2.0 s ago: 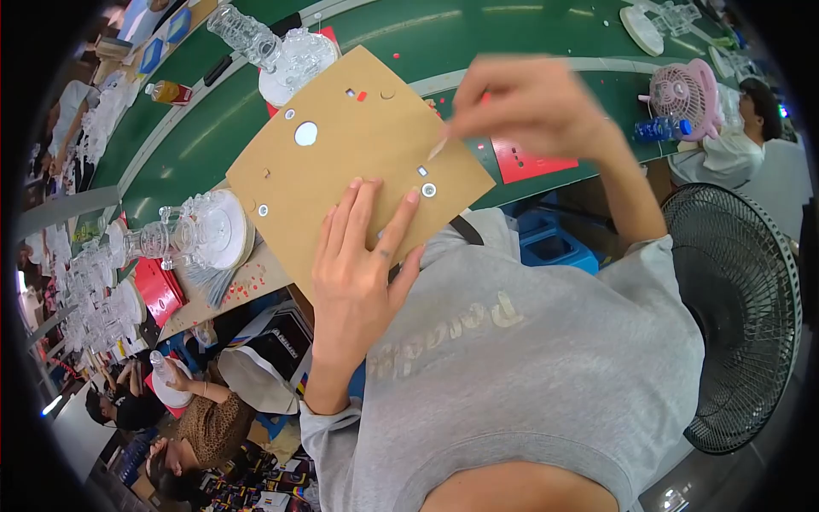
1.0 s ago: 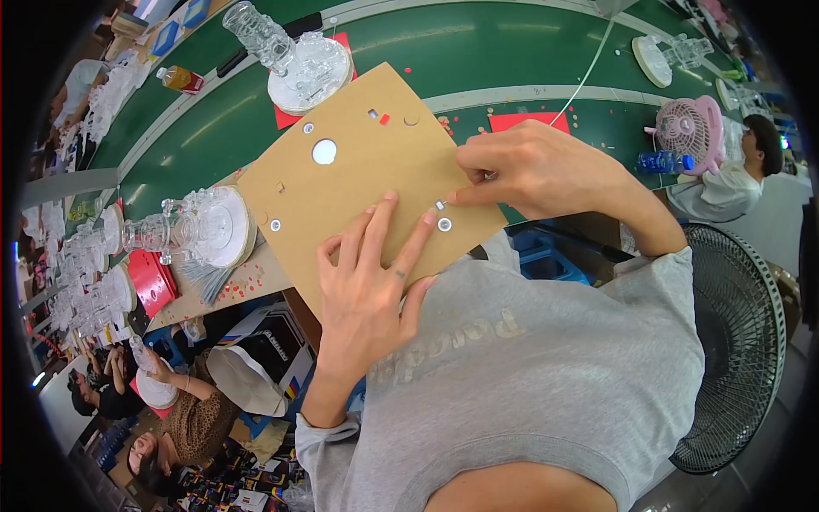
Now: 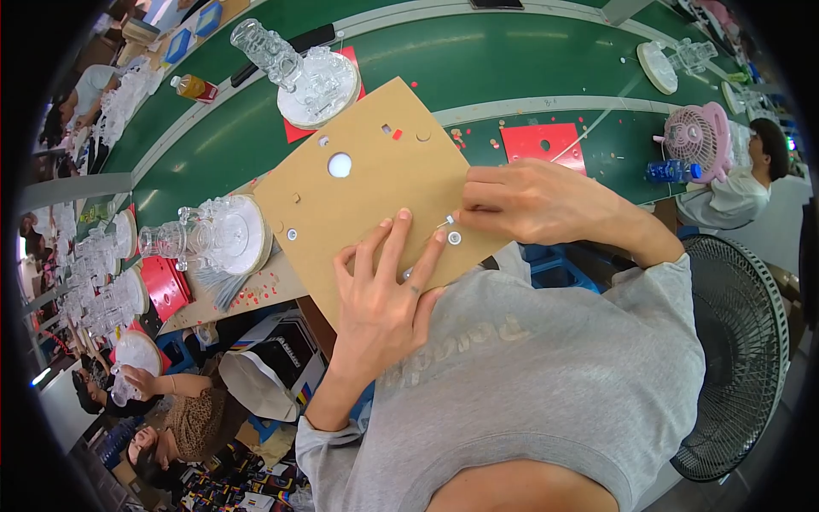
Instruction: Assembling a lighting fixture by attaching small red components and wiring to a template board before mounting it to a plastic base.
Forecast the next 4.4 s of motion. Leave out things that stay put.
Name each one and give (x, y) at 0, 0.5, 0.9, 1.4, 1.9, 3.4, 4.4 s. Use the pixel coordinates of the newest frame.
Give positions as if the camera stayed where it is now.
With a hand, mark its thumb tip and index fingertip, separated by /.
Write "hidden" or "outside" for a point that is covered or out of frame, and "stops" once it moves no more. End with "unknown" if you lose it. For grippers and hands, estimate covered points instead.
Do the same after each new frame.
brown cardboard template board: (380, 212) (384, 207) (387, 209) (387, 221) (383, 226) (393, 215) (408, 213)
thin silver wire tie: (569, 147) (548, 139) (527, 154) (531, 168) (517, 185) (505, 206) (486, 222)
left hand: (432, 291)/(441, 234) (436, 288)/(447, 239) (434, 230)/(423, 205) (420, 258)/(428, 240) (425, 260)/(427, 254) (366, 257)/(328, 202) (383, 295)/(318, 225)
right hand: (491, 222)/(481, 208) (492, 218)/(483, 206) (478, 263)/(455, 221) (479, 280)/(436, 205) (474, 296)/(432, 215) (436, 262)/(413, 260) (447, 289)/(403, 273)

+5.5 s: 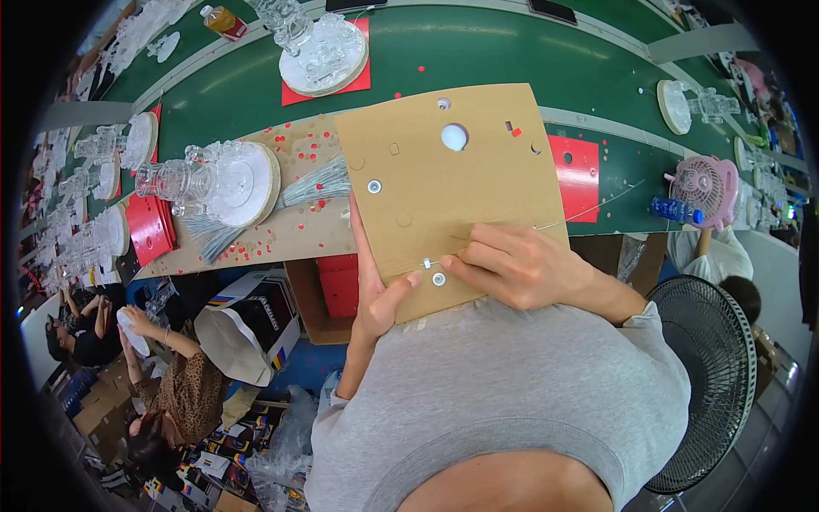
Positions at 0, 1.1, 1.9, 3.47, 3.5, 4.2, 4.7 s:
brown cardboard template board: (452, 198) (454, 195) (450, 198) (427, 237) (426, 236) (441, 232) (440, 227)
thin silver wire tie: (537, 229) (535, 227) (531, 231) (557, 233) (555, 232) (539, 261) (535, 255)
left hand: (414, 281)/(356, 192) (414, 275)/(352, 185) (387, 267)/(383, 275) (419, 241)/(425, 183) (426, 239)/(434, 183) (460, 249)/(470, 185) (468, 244)/(470, 180)
right hand: (471, 274)/(450, 257) (475, 270)/(458, 252) (451, 287)/(436, 267) (684, 111)/(671, 73) (689, 107)/(677, 71) (519, 173)/(504, 161) (531, 177)/(501, 162)

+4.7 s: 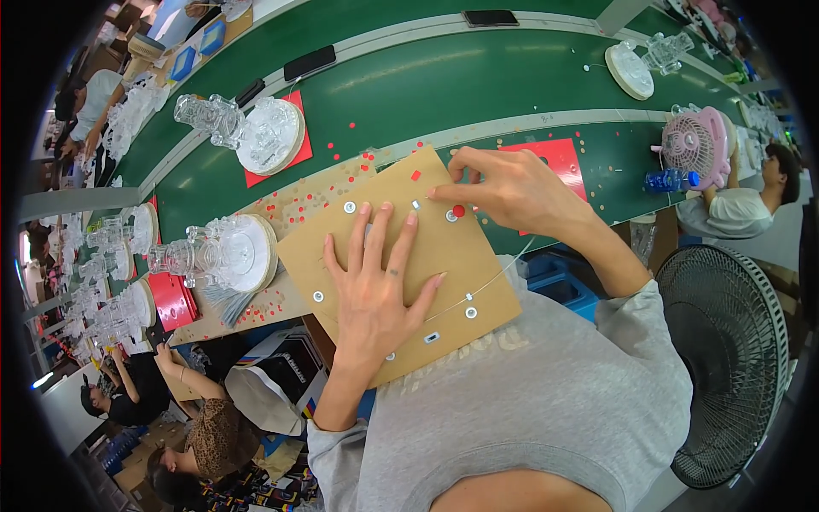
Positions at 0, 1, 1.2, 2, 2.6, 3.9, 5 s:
brown cardboard template board: (398, 266) (404, 265) (401, 264) (404, 266) (407, 265) (413, 259) (405, 251)
thin silver wire tie: (499, 273) (505, 276) (503, 275) (505, 277) (508, 278) (511, 279) (477, 288)
left hand: (433, 276)/(414, 216) (440, 275)/(423, 211) (437, 274)/(420, 210) (443, 276)/(424, 212) (444, 277)/(429, 211) (449, 278)/(438, 211) (344, 230)/(331, 236)
right hand: (480, 196)/(440, 191) (467, 207)/(455, 192) (468, 205)/(451, 191) (489, 199)/(462, 194) (489, 195)/(463, 192) (491, 199)/(471, 186) (457, 238)/(443, 224)

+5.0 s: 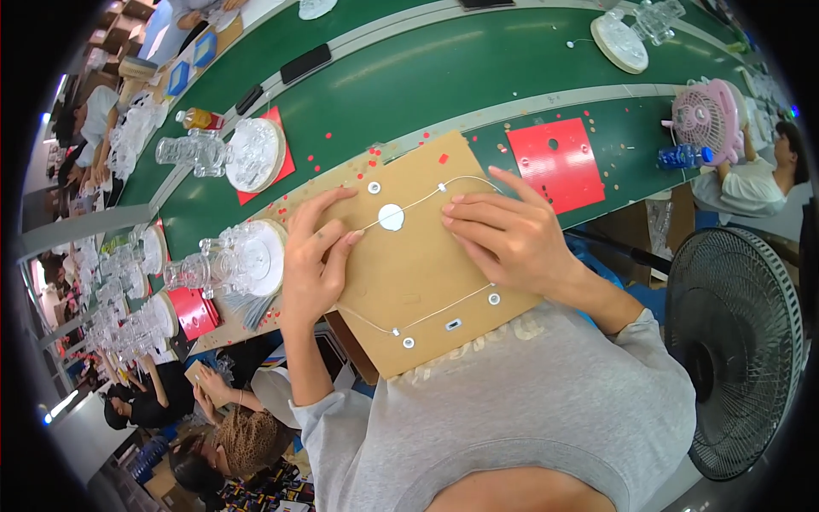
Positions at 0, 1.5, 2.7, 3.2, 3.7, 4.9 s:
left hand: (354, 235)/(341, 243) (350, 231)/(318, 178) (353, 240)/(315, 184) (351, 246)/(316, 189) (353, 242)/(327, 185) (322, 231)/(324, 228)
right hand: (468, 235)/(452, 222) (414, 224)/(378, 218) (414, 239)/(377, 222) (420, 224)/(382, 215) (401, 229)/(369, 219) (487, 245)/(489, 217)

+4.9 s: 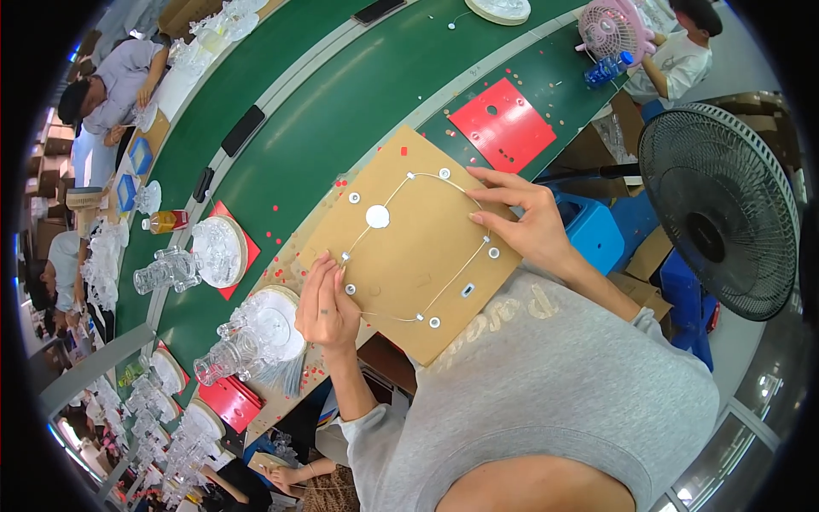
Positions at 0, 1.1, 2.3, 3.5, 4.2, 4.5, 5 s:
brown cardboard template board: (412, 246) (414, 238) (403, 265) (430, 278) (443, 272) stops
thin silver wire tie: (486, 239) (486, 228) (441, 319) (482, 306) (492, 304) stops
left hand: (330, 267)/(331, 264) (329, 251)/(342, 249) (335, 280)/(317, 263) (363, 273)/(358, 270) (391, 257)/(387, 250) (393, 250)/(395, 247) (383, 248)/(383, 246)
right hand: (477, 217)/(469, 193) (491, 220)/(483, 200) (384, 224)/(367, 176) (377, 231)/(365, 231) (411, 225)/(400, 231) (412, 229)/(405, 229) (406, 232)/(398, 228)

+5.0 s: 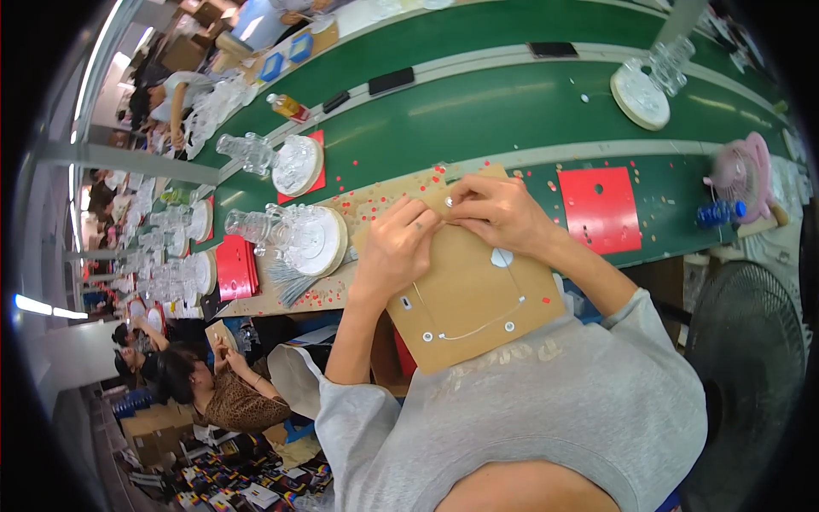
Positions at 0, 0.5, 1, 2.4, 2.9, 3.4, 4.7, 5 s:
left hand: (431, 221)/(431, 217) (431, 240)/(431, 228) (433, 249)/(433, 234) (444, 248)/(439, 233) (429, 232)/(434, 213) (430, 233)/(435, 211) (430, 247)/(459, 215) (437, 245)/(457, 217)
right hand: (458, 222)/(453, 214) (462, 222)/(458, 216) (465, 225)/(459, 221) (460, 228)/(463, 222) (457, 228)/(465, 213) (463, 217)/(467, 209) (479, 226)/(474, 216) (488, 237)/(474, 224)

